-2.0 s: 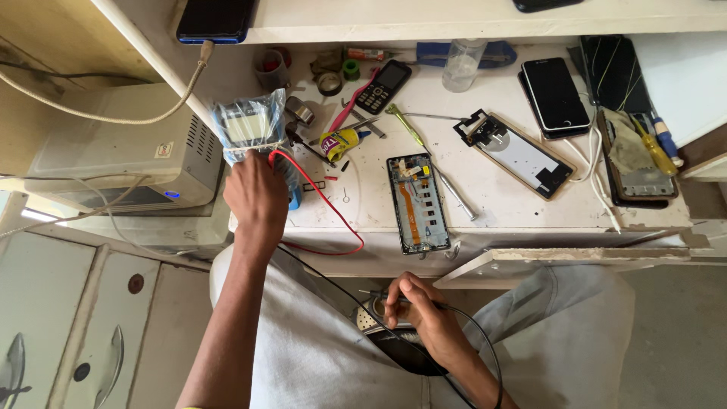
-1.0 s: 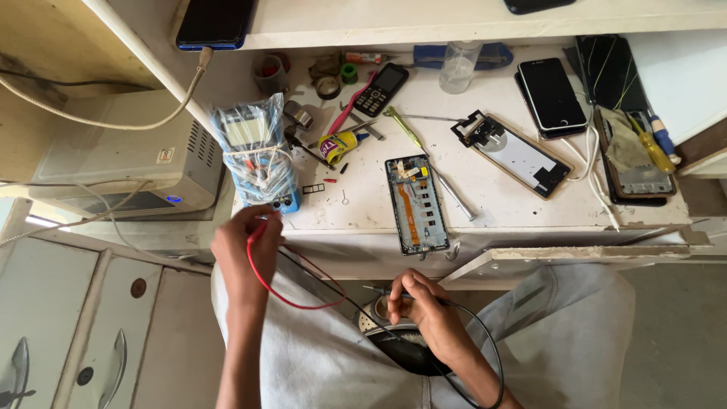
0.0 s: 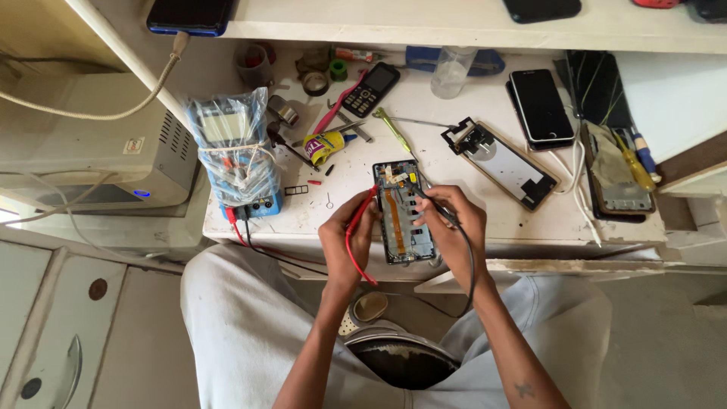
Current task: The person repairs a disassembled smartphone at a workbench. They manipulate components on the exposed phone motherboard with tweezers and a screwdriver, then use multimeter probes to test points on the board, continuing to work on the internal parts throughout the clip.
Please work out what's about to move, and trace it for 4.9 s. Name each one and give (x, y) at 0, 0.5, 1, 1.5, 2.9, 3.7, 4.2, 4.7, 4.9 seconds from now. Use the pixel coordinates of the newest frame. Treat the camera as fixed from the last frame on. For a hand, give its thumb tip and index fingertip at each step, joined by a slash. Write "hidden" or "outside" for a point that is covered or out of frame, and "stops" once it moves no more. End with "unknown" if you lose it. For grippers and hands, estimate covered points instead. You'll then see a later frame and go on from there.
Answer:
red multimeter probe with lead: (361, 211) (367, 220) (367, 215) (368, 210) (366, 208) (194, 245) (228, 193) (236, 197) (226, 199)
black multimeter probe with lead: (435, 206) (418, 216) (413, 218) (412, 215) (409, 213) stops
left hand: (371, 206)/(369, 194) (374, 217)/(372, 200) (375, 212)/(373, 193) (372, 212)/(369, 194) (369, 208)/(366, 190) (214, 201)/(236, 211) (235, 189)/(225, 179) stops
right hand: (424, 203)/(425, 195) (411, 217)/(414, 206) (399, 213)/(405, 199) (398, 211)/(402, 197) (397, 207)/(401, 192) stops

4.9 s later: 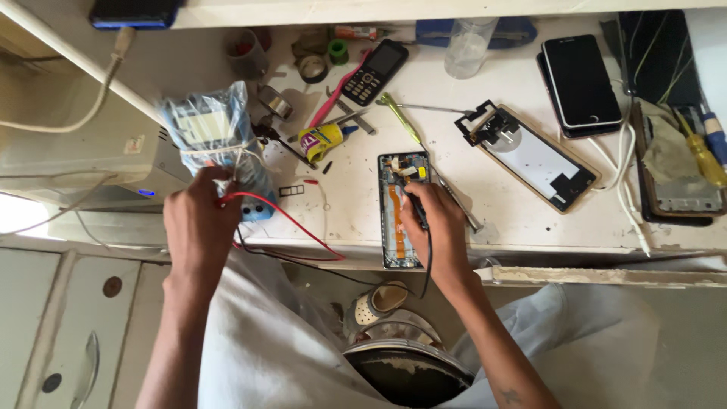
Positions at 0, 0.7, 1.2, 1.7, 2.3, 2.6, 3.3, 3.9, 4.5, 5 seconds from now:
red multimeter probe with lead: (227, 198) (231, 203) (285, 251) (321, 209) (368, 197) stops
left hand: (235, 188)/(228, 175) (234, 197)/(229, 180) (302, 248)/(295, 203) (333, 205)/(333, 196) (375, 192)/(372, 181) stops

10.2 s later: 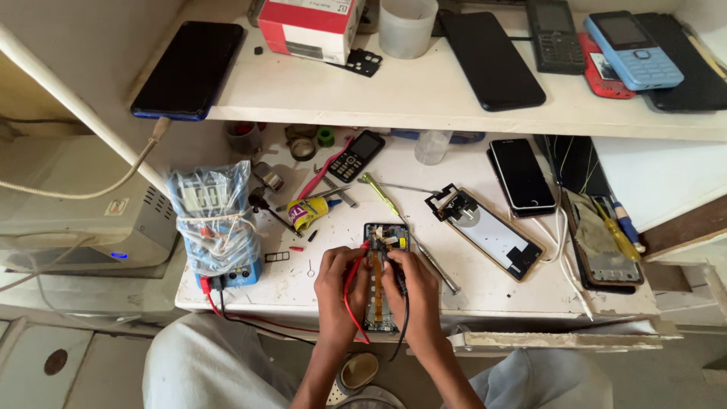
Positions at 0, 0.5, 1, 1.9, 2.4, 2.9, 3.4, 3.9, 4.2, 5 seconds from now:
red multimeter probe with lead: (357, 262) (361, 259) (364, 258) (367, 263) (365, 264) (364, 265) (361, 262) (344, 263) (355, 280) (361, 274)
black multimeter probe with lead: (398, 274) (400, 271) (403, 271) (421, 297) (415, 303) (411, 301) (408, 301) (406, 297) (396, 293) (392, 296)
left hand: (364, 262)/(360, 250) (368, 260)/(364, 245) (370, 259)/(367, 244) (373, 264)/(369, 250) (372, 267)/(367, 252) (370, 269)/(365, 253) (366, 264)/(366, 250) (350, 263)/(352, 250) (360, 283)/(358, 270) (363, 282)/(360, 269)
right hand: (386, 267)/(391, 255) (389, 262)/(393, 251) (391, 261)/(394, 250) (407, 285)/(413, 275) (406, 289)/(411, 279) (403, 287)/(408, 277) (401, 286)/(406, 275) (399, 283)/(404, 274) (388, 289)/(395, 275) (382, 288)/(387, 274)

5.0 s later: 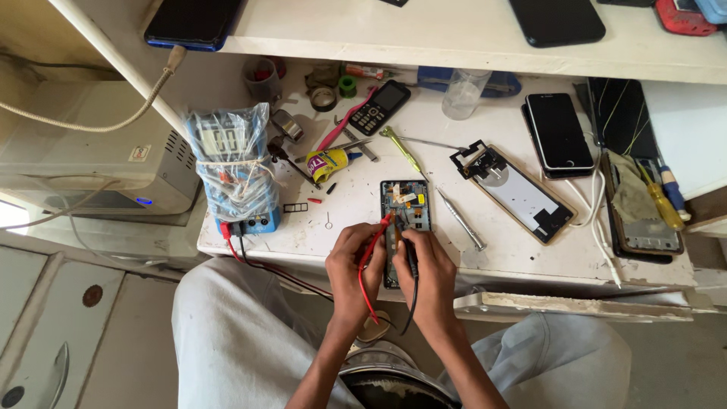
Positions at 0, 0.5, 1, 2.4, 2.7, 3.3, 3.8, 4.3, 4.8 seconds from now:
red multimeter probe with lead: (379, 232) (378, 233) (376, 234) (415, 247) (416, 244) (412, 246) (411, 247) (411, 246) (413, 261)
black multimeter probe with lead: (410, 254) (410, 254) (428, 256) (439, 225) (440, 224) (439, 224) (439, 223) (442, 223) (454, 219)
left hand: (381, 240)/(378, 227) (380, 241)/(377, 227) (373, 239)/(381, 231) (409, 253)/(404, 211) (411, 250)/(400, 200) (408, 249)/(408, 216) (407, 251)/(408, 217) (407, 251)/(404, 211) (402, 265)/(399, 234)
right hand: (400, 246)/(405, 232) (400, 245)/(404, 233) (417, 240)/(421, 232) (439, 236)/(442, 229) (439, 235)/(442, 228) (437, 235)/(441, 230) (436, 235)/(441, 230) (436, 232)/(441, 226) (446, 236)/(450, 210)

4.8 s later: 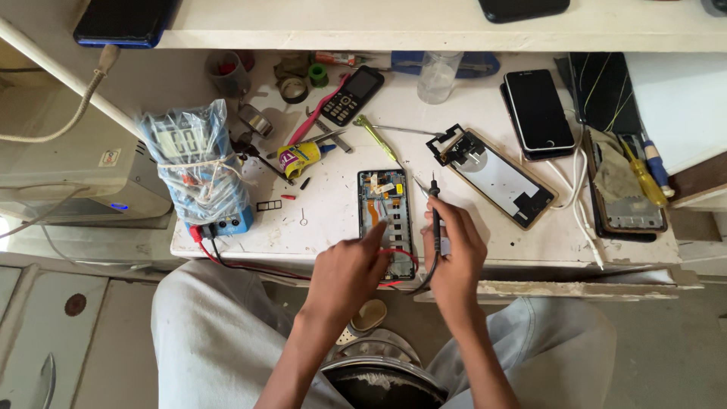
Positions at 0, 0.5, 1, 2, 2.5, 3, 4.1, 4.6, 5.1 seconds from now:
red multimeter probe with lead: (398, 251) (335, 309) (317, 365) (209, 330) (170, 399) stops
black multimeter probe with lead: (435, 207) (335, 284) (331, 334) (189, 290) (161, 367) stops
left hand: (387, 255)/(383, 224) (363, 327)/(362, 321) (320, 364)/(341, 364) (198, 305)/(186, 299) (149, 358)/(142, 353) (379, 232)/(381, 194) stops
right hand: (428, 224)/(430, 198) (354, 288)/(324, 266) (318, 348)/(292, 324) (306, 333)/(289, 322) (413, 226)/(410, 209) (402, 228)/(403, 201) (415, 238)/(408, 204) (413, 240)/(407, 201) (419, 237)/(407, 204)

